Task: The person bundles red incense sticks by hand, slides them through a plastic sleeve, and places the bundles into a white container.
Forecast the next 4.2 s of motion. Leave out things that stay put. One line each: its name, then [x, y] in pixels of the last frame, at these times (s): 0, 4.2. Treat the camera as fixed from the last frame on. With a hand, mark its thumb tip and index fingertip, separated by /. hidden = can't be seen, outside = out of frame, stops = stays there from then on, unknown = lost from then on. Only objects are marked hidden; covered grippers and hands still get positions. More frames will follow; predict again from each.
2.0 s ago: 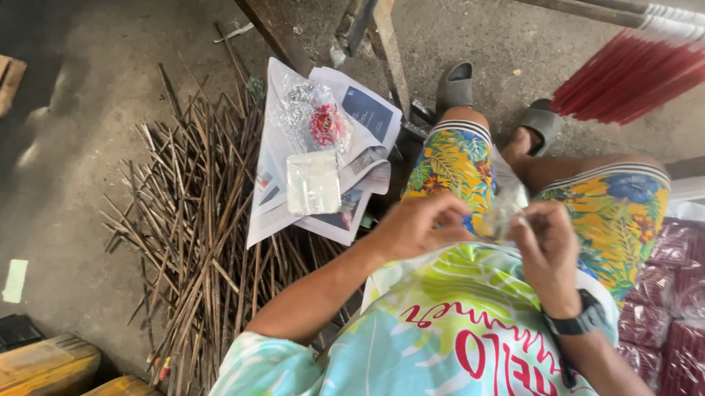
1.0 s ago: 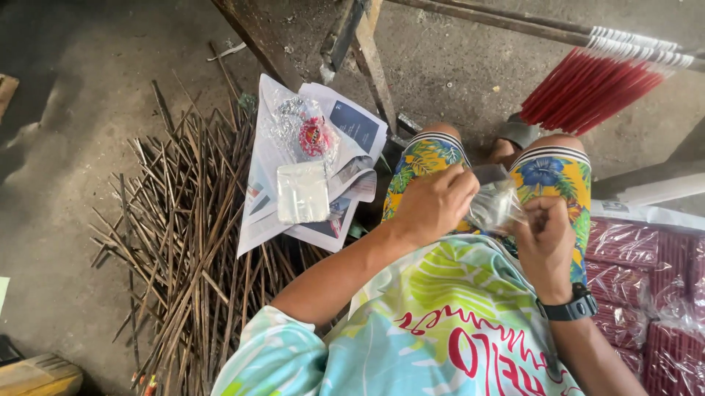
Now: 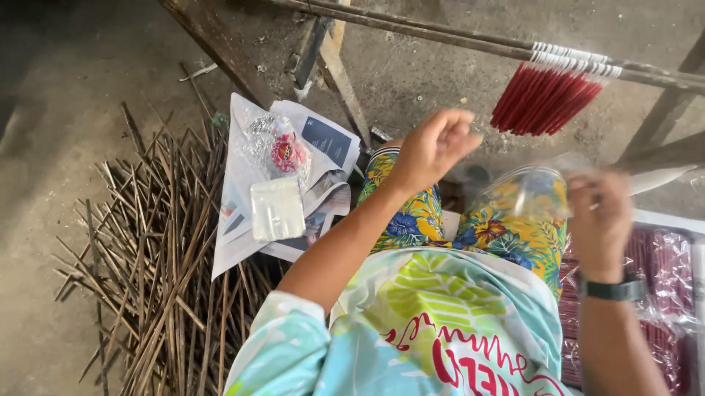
clear plastic sleeve: [540, 192] [555, 140]
left hand: [476, 143]/[474, 123] [490, 76]/[483, 65]
right hand: [578, 180]/[570, 182] [575, 154]/[580, 138]

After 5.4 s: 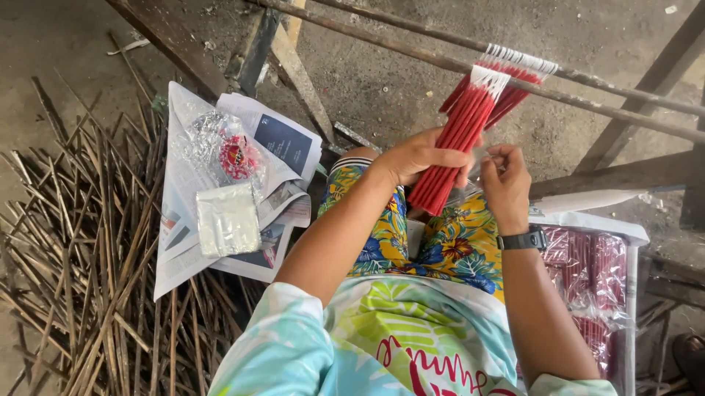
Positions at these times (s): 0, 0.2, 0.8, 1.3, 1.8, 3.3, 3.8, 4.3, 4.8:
clear plastic sleeve: [474, 181] [464, 194] [440, 203] [444, 199] [434, 198] [419, 167] [423, 174] [437, 177] [455, 179]
bunch of red incense sticks: [457, 137] [460, 124] [452, 125] [450, 117] [448, 118] [442, 105] [443, 108] [454, 112] [468, 124]
bunch of red incense sticks: [511, 90] [511, 90] [511, 90] [511, 90] [511, 90] [511, 90] [511, 90] [511, 90] [506, 68]
left hand: [473, 160]/[473, 155] [485, 138]/[478, 126] [473, 137]/[465, 115] [468, 144]/[452, 134] [415, 164]/[414, 166] [417, 158]/[417, 166] [418, 170]/[417, 174] [437, 92]/[431, 74] [523, 89]/[526, 70]
right hand: [490, 161]/[492, 153] [477, 168]/[475, 160] [460, 176]/[455, 175] [465, 161]/[460, 163] [456, 162]/[455, 161] [454, 162]/[447, 149] [428, 171]/[431, 163] [447, 172]/[446, 172] [468, 183]/[468, 182]

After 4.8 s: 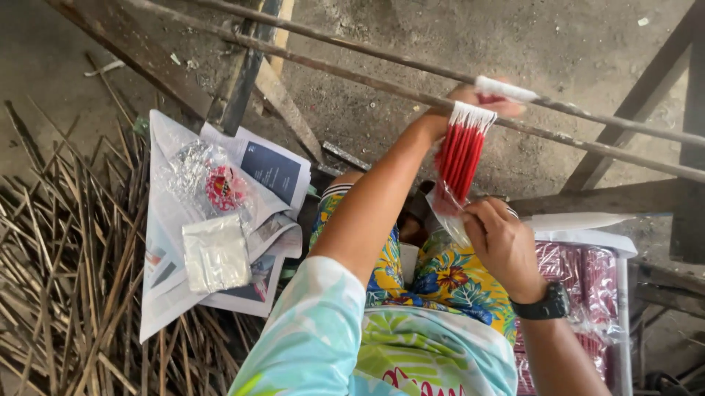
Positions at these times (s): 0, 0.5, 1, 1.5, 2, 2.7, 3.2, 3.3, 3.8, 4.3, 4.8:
clear plastic sleeve: [449, 212] [451, 202] [441, 210] [444, 211] [431, 224] hidden hidden hidden [418, 252] [426, 247] [434, 242]
bunch of red incense sticks: [460, 156] [472, 150] [470, 153] [469, 152] [478, 147] [478, 145] [479, 152] stops
bunch of red incense sticks: [496, 101] [417, 153] [432, 154] [435, 154] [442, 148] [439, 148] [440, 146] [442, 146] [441, 149] [443, 151] [440, 143]
left hand: [513, 120]/[515, 102] [441, 153]/[446, 145] [454, 162]/[450, 154] [459, 161]/[449, 154] [468, 151]/[452, 144] [463, 147]/[444, 143] [464, 156]/[440, 143] [467, 165]/[441, 148] [463, 189]/[431, 157] [453, 195]/[427, 174] [441, 177]/[427, 195]
right hand: [463, 217]/[463, 215] [462, 214]/[463, 210] [448, 217]/[449, 211] [432, 233]/[433, 214] [415, 243]/[430, 201] [411, 248]/[421, 202] [408, 267]/[409, 220] [409, 266]/[406, 224] [418, 255]/[415, 225] [407, 249]/[405, 224] [432, 217]/[431, 214]

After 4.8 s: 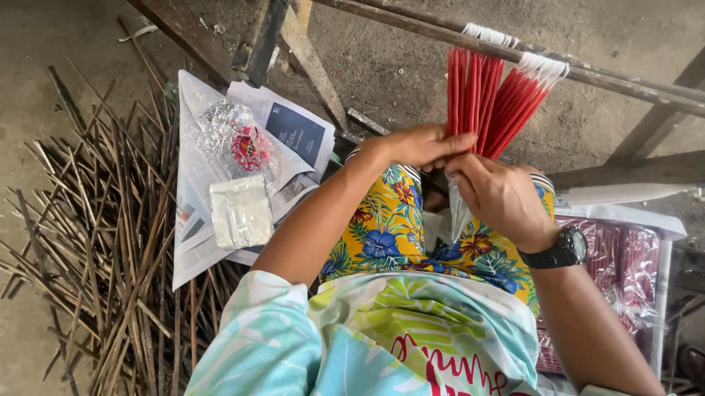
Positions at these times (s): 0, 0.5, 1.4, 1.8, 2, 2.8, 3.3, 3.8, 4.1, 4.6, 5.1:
clear plastic sleeve: [458, 204] [465, 196] [467, 149] [465, 130] [479, 95] [540, 126] [456, 345] [447, 344] [441, 344] [473, 302] [459, 305]
bunch of red incense sticks: [515, 108] [519, 103] [516, 98] [521, 85] [525, 77] [551, 122] [461, 340] [466, 322] [469, 312] [472, 299] [458, 302]
bunch of red incense sticks: [471, 97] [480, 96] [481, 88] [484, 80] [489, 68] [532, 109] [446, 322] hidden hidden hidden hidden
long thin wooden rod: [507, 54] [507, 54] [507, 54] [507, 54] [507, 54] [535, 60] [378, 321] [354, 347] [375, 366] [413, 317] [373, 338]
long thin wooden rod: [507, 41] [507, 41] [507, 41] [507, 41] [507, 41] [535, 34] [379, 296] [356, 305] [283, 289] outside hidden
left hand: [471, 135]/[454, 157] [458, 149]/[449, 163] [452, 123]/[453, 104] [489, 148]/[465, 79] [509, 114]/[474, 49] [492, 36]/[479, 18] [401, 340]/[378, 293] [408, 317]/[384, 299] [328, 307]/[313, 301] outside [335, 312]/[323, 274]
right hand: [458, 176]/[457, 173] [466, 164]/[464, 160] [490, 148]/[492, 143] [497, 114]/[494, 112] [490, 97]/[491, 93] outside/[700, 110] outside [428, 343]/[435, 327] [454, 332]/[460, 317] [531, 288]/[530, 280] [502, 285]/[506, 276]

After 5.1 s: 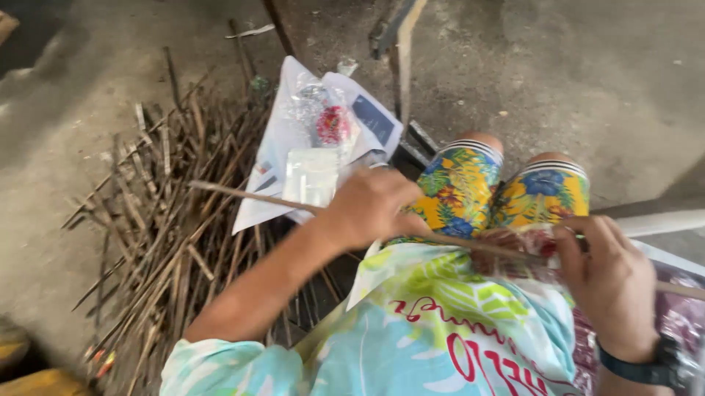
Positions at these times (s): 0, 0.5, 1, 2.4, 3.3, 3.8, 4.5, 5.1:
clear plastic sleeve: [518, 253] [529, 247] [527, 255] [523, 238] [483, 218] [545, 215] [535, 199] [530, 226]
bunch of red incense sticks: [518, 251] [530, 245] [528, 252] [523, 237] [482, 215] [536, 217] [528, 211] [529, 228]
long thin wooden rod: [452, 241] [451, 229] [375, 169] hidden [189, 233] hidden hidden hidden
left hand: [418, 224]/[411, 194] [461, 241]/[446, 232] [316, 152]/[292, 127] unknown
right hand: [563, 233]/[567, 230] [551, 269]/[539, 246] [561, 260]/[579, 248] [569, 240]/[571, 235] [533, 216]/[544, 192] [616, 217]/[590, 219] [532, 214]/[561, 172] [516, 227]/[513, 233]

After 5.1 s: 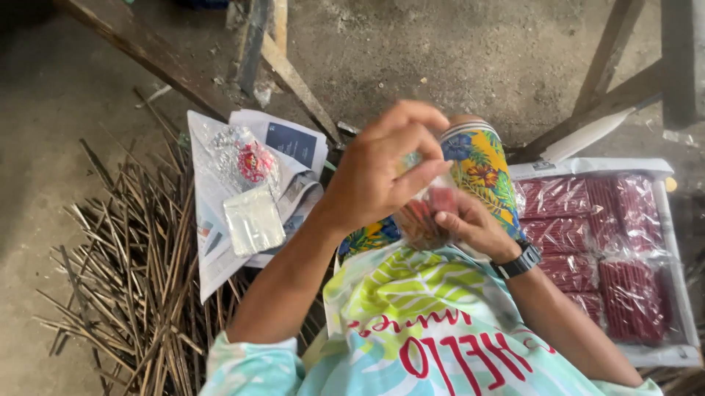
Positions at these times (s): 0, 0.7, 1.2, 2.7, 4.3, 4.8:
clear plastic sleeve: [427, 211] [438, 184] [592, 193] [557, 217] [557, 190] [557, 190]
bunch of red incense sticks: [427, 213] [441, 196] [588, 202] [558, 218] [558, 191] [558, 191]
left hand: [432, 156]/[426, 154] [443, 169]/[444, 165] [479, 147]/[474, 126] [409, 182]/[412, 189] outside unknown
right hand: [429, 208]/[431, 213] [421, 220]/[430, 207] [558, 216]/[556, 201] [531, 245]/[543, 215] [456, 182]/[464, 150] [453, 156]/[450, 146]

